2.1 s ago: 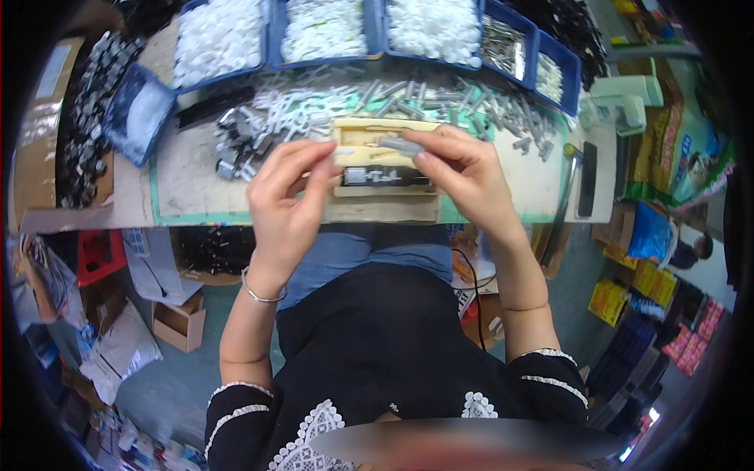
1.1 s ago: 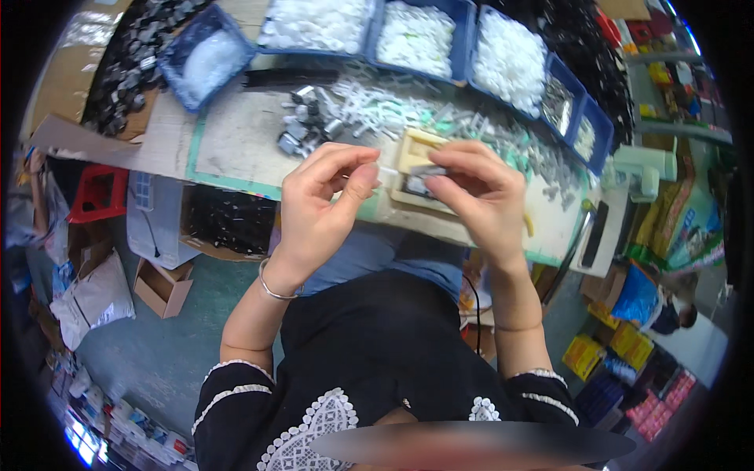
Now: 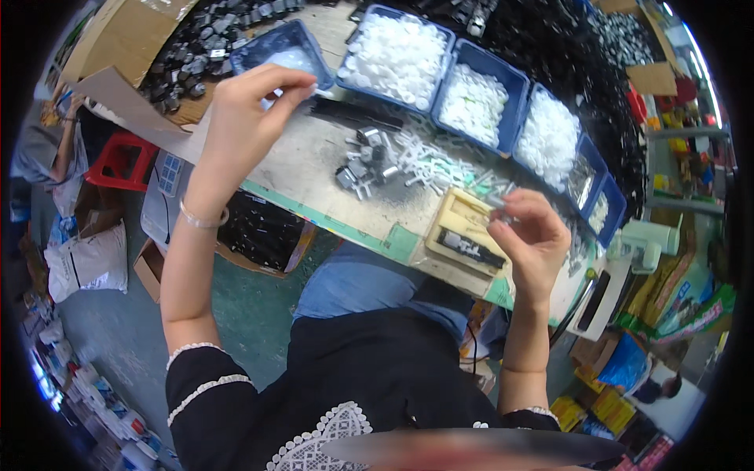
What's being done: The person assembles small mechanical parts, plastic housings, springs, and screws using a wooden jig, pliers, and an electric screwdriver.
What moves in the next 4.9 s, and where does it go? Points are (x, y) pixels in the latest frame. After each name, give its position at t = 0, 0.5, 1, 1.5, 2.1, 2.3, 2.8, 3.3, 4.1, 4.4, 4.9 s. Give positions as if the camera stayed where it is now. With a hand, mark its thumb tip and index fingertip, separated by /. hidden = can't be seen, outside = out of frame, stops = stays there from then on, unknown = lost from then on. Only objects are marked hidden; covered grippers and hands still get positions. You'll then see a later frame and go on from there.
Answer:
gray plastic tube: (503, 215) (480, 222) (485, 267) (487, 259) stops
white plastic connecting rod: (319, 92) (450, 210) (463, 254) (472, 248) stops
black plastic housing cover: hidden hidden hidden hidden hidden hidden hidden hidden (507, 64) (497, 158) (512, 224)
black plastic housing cover: hidden hidden hidden hidden hidden hidden hidden hidden hidden (422, 75) (382, 161)
black plastic housing cover: hidden hidden hidden hidden hidden hidden hidden hidden (486, 25) (441, 136) (410, 176)
black plastic housing cover: hidden hidden hidden hidden hidden hidden hidden hidden hidden (484, 182) (452, 184)
left hand: (307, 97)/(312, 90) (434, 208)/(438, 190) (450, 262)/(463, 244) (444, 261)/(461, 248) (442, 238)/(461, 220) (375, 46)/(382, 17) outside outside outside (421, 154)/(423, 133) (391, 199)/(374, 170)
right hand: (489, 228)/(503, 205) (473, 251)/(486, 224) (483, 289)/(497, 273) (484, 275)/(494, 262) (515, 267)/(532, 252) (542, 270)/(561, 261) (535, 255)/(549, 245) (518, 231)/(530, 216) (535, 111)/(514, 87) (533, 173)/(517, 170) (533, 262)/(533, 228)

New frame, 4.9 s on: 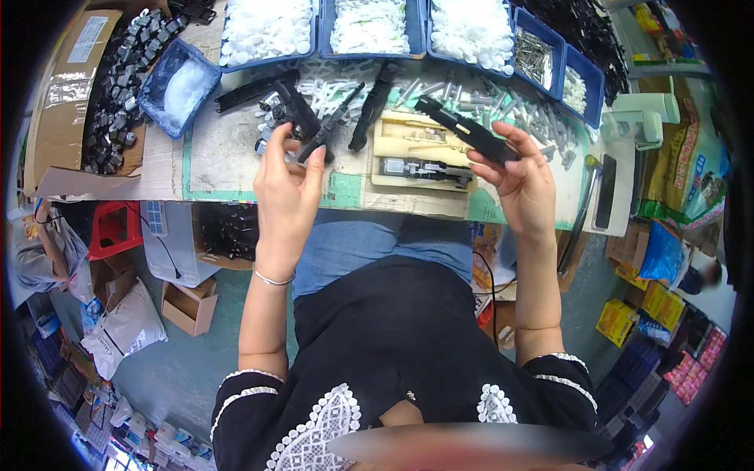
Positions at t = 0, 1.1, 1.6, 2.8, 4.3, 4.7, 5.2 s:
black plastic housing cover: (465, 130) (434, 170) (438, 170) (443, 170) (427, 170) (435, 171) (424, 171)
small yellow-faced hammer: (590, 180) (594, 172) (578, 174) (502, 177) (592, 152) (589, 176) (589, 176)
left hand: (317, 152)/(292, 131) (411, 187)/(425, 162) (417, 183)/(425, 163) (423, 182)/(429, 161) (404, 229)/(419, 221) (418, 183)/(423, 154) (423, 172)/(432, 153)
right hand: (506, 165)/(492, 127) (593, 173)/(604, 161) (568, 175)/(566, 164) (503, 183)/(501, 175) (581, 155)/(591, 151) (534, 194)/(552, 182) (488, 205)/(495, 204)

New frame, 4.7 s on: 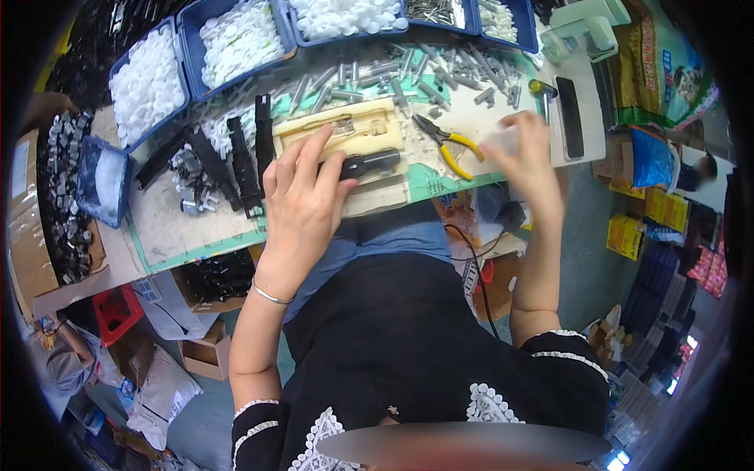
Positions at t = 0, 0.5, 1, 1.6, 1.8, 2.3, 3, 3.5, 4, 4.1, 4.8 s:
black housing with motor and gears: (363, 170) (332, 182) (310, 184) hidden hidden hidden hidden hidden hidden hidden hidden
black plastic housing cover: (357, 165) (334, 176) (307, 181) hidden hidden hidden hidden hidden hidden hidden hidden
yellow-handled pliers: (445, 141) (437, 150) (351, 194) (451, 145) (440, 152) (446, 144) stops
black plastic housing base: hidden hidden hidden hidden hidden hidden hidden outside outside outside (325, 179)
left hand: (345, 184)/(337, 153) (330, 179)/(339, 152) (310, 189)/(299, 163) (265, 277)/(271, 269) (217, 266)/(218, 262) (213, 263)/(211, 263) (217, 162)/(194, 162) (258, 127)/(254, 117) (250, 128)/(243, 109) (240, 139)/(233, 118) (216, 180)/(206, 159)
right hand: (487, 147)/(505, 127) (435, 177)/(443, 173) (368, 232)/(385, 224) (451, 170)/(469, 169) (445, 171)/(462, 155) outside/(449, 429) outside outside outside outside (378, 171)/(372, 167)

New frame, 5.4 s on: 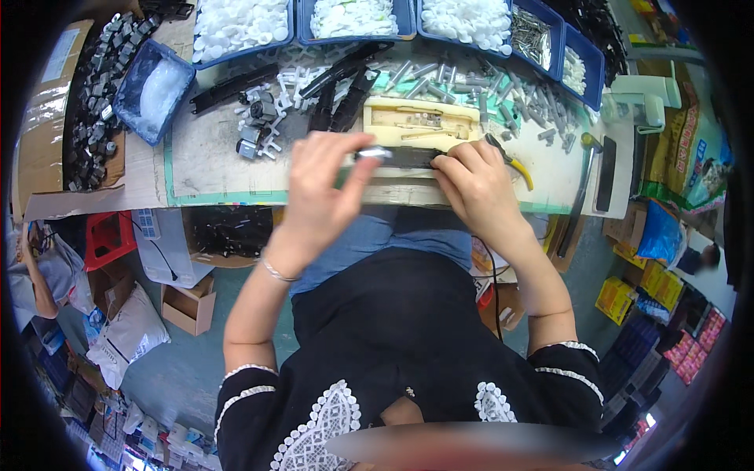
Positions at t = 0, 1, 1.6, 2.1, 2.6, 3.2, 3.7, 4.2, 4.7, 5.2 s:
black plastic housing base: (406, 157) (463, 153) (463, 153) (463, 153) (433, 154) (406, 156) (428, 156) (439, 153) stops
white plastic gear: hidden hidden (492, 62) (456, 132) (440, 157) (405, 157) stops
thin metal pin: hidden hidden (517, 52) (464, 134) (439, 159) (405, 160) hidden hidden hidden hidden
left hand: (371, 158)/(370, 144) (481, 66)/(487, 52) (489, 73)/(482, 66) (429, 131)/(445, 122) (420, 165)/(418, 149) (387, 180)/(391, 173) (410, 173)/(400, 167) (353, 18)/(355, 9) (382, 2)/(375, 1) (425, 59)/(428, 63)
right hand: (441, 175)/(442, 166) (516, 38)/(521, 31) (528, 55)/(535, 55) (470, 137)/(499, 147) (448, 168)/(464, 170) (415, 164)/(415, 154) (527, 71)/(534, 71) (526, 34)/(527, 34) (536, 35)/(535, 31) (489, 82)/(512, 92)

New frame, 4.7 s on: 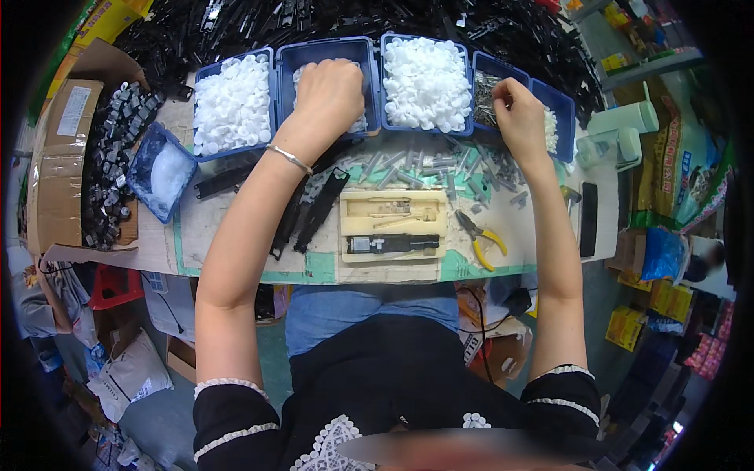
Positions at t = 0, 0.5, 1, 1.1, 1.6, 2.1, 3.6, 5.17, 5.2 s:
white plastic gear: hidden (402, 163) (406, 217) (404, 220) (402, 255) (389, 243) (385, 241) hidden hidden
thin metal pin: hidden (423, 155) (415, 215) (411, 217) (406, 252) (391, 243) hidden hidden hidden
left hand: (355, 89)/(349, 87) (384, 156)/(390, 157) (392, 216)/(397, 209) (392, 222)/(394, 213) (397, 263)/(388, 234) (381, 270)/(376, 247) (393, 275)/(391, 243) (383, 257)/(378, 248) (380, 255)/(375, 247)
right hand: (501, 97)/(500, 94) (442, 171)/(461, 179) (422, 226)/(437, 235) (420, 231)/(432, 239) (412, 261)/(414, 253) (403, 249)/(403, 241) (403, 250)/(402, 245) (504, 111)/(507, 107) (500, 112)/(503, 108)

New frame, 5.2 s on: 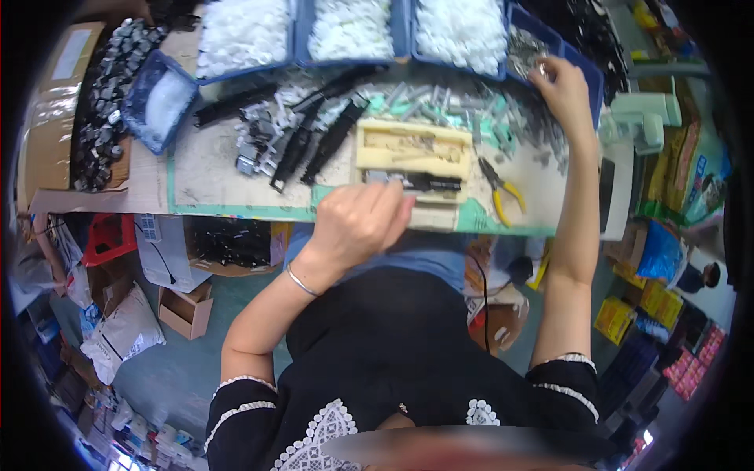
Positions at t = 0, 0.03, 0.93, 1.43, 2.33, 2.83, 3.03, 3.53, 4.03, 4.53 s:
white plastic gear: hidden hidden (259, 66) (263, 68) (424, 170) (420, 222) (420, 252) (413, 184) (411, 183) (409, 189)
thin metal pin: hidden hidden hidden (536, 56) (437, 170) (424, 223) (423, 247) (415, 185) hidden hidden
left hand: (397, 201)/(393, 191) (394, 199)/(390, 188) (267, 62)/(261, 68) (256, 68)/(257, 62) (402, 164)/(427, 163) (409, 211)/(415, 212) (415, 240)/(416, 240) (393, 209)/(397, 189) (403, 220)/(408, 195) (382, 216)/(393, 183)
right hand: (534, 68)/(536, 65) (528, 69)/(530, 66) (528, 63)/(527, 57) (547, 51)/(545, 49) (430, 182)/(461, 186) (439, 233)/(438, 219) (443, 257)/(437, 246) (426, 192)/(430, 189) (431, 194)/(427, 180) (428, 202)/(420, 184)

